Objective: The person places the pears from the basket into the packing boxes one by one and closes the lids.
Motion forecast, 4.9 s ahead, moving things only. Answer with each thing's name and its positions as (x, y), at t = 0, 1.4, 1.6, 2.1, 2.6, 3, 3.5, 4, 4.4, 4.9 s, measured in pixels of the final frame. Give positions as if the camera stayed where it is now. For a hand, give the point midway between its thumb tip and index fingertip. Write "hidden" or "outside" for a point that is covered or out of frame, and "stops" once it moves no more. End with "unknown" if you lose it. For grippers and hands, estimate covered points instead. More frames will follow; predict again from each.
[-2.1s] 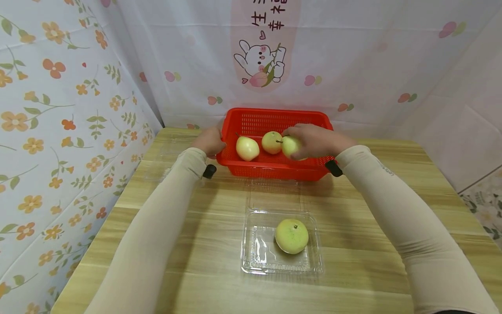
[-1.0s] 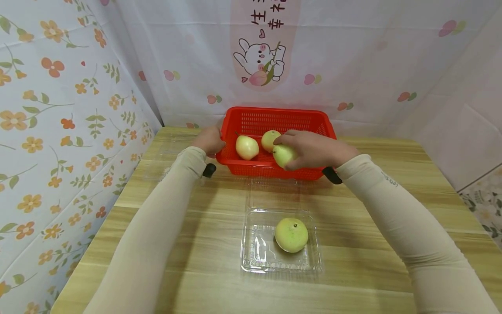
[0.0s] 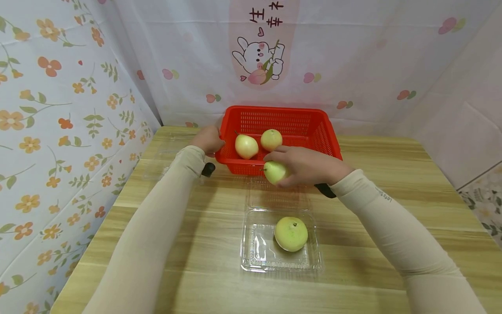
yellow pear with long stem: (275, 171) (260, 209) (258, 213) (256, 223) (255, 228) (257, 230) (261, 233) stops
right hand: (274, 175) (260, 213) (259, 217) (257, 227) (258, 233) (259, 234) (261, 234) (260, 224) (274, 203) (298, 190)

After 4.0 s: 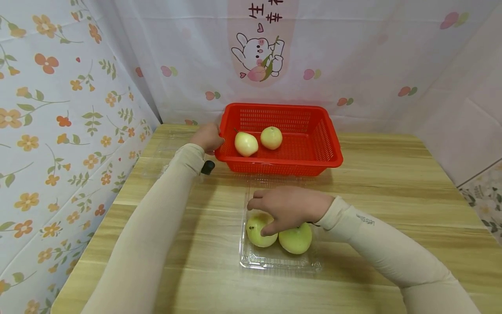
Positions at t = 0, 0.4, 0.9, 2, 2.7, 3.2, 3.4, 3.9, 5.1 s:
yellow pear with long stem: (261, 231) (261, 231) (261, 231) (261, 231) (262, 234) (261, 236) (262, 237) (261, 238) (262, 243)
round yellow-green pear: (295, 237) (295, 237) (295, 237) (295, 237) (297, 243) (297, 246) (298, 246) (298, 246) (300, 251)
clear plastic clamshell box: (279, 235) (279, 235) (279, 235) (279, 233) (278, 238) (278, 240) (278, 240) (278, 241) (279, 245)
left hand: (223, 141) (223, 142) (232, 141) (250, 201) (250, 200) (249, 202) (249, 202) (249, 199) (248, 203)
right hand: (260, 222) (274, 201) (298, 188) (315, 194) (313, 199) stops

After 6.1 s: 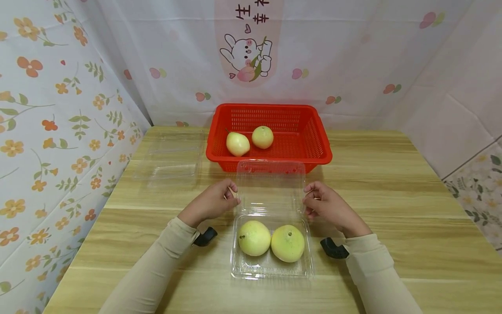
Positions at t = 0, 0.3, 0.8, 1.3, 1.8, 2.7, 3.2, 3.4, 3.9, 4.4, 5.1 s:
yellow pear with long stem: (254, 238) (254, 234) (253, 228) (253, 220) (253, 215) (254, 203) (253, 195) stops
round yellow-green pear: (287, 243) (287, 240) (286, 233) (284, 224) (284, 219) (283, 207) (282, 200) (281, 198) (282, 197) (282, 200) (281, 203)
clear plastic clamshell box: (271, 240) (271, 236) (269, 229) (269, 220) (269, 214) (269, 205) (269, 200) stops
left hand: (239, 199) (240, 196) (238, 191) (236, 185) (234, 183) (238, 175) (239, 178) (238, 181) (239, 187) (237, 190) (237, 191)
right hand: (308, 198) (307, 196) (306, 191) (308, 188) (309, 184) (309, 179) (308, 181) (307, 184) (306, 190) stops

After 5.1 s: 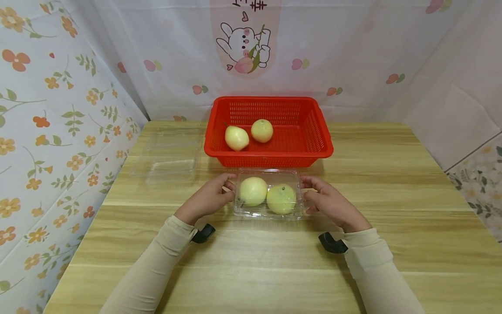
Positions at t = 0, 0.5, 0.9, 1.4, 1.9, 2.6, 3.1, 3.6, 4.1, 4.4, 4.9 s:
left hand: (236, 187) (235, 186) (236, 184) (237, 178) (237, 171) (237, 158) (231, 170) (236, 184) (235, 186) stops
right hand: (305, 187) (304, 188) (305, 187) (307, 185) (307, 182) (306, 184) (305, 180) (293, 184) (282, 191) (281, 194) (279, 198)

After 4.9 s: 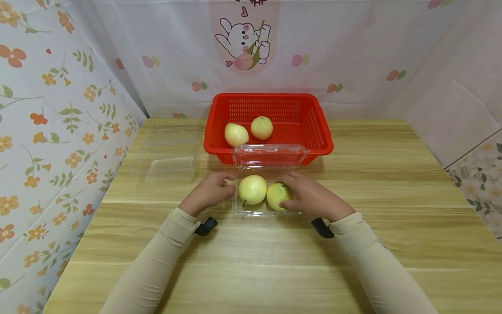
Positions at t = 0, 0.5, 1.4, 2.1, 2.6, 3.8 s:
left hand: (236, 187) (236, 187) (236, 187) (237, 187) (236, 180) (235, 159)
right hand: (279, 196) (280, 195) (284, 193) (285, 198) (293, 185) (312, 160)

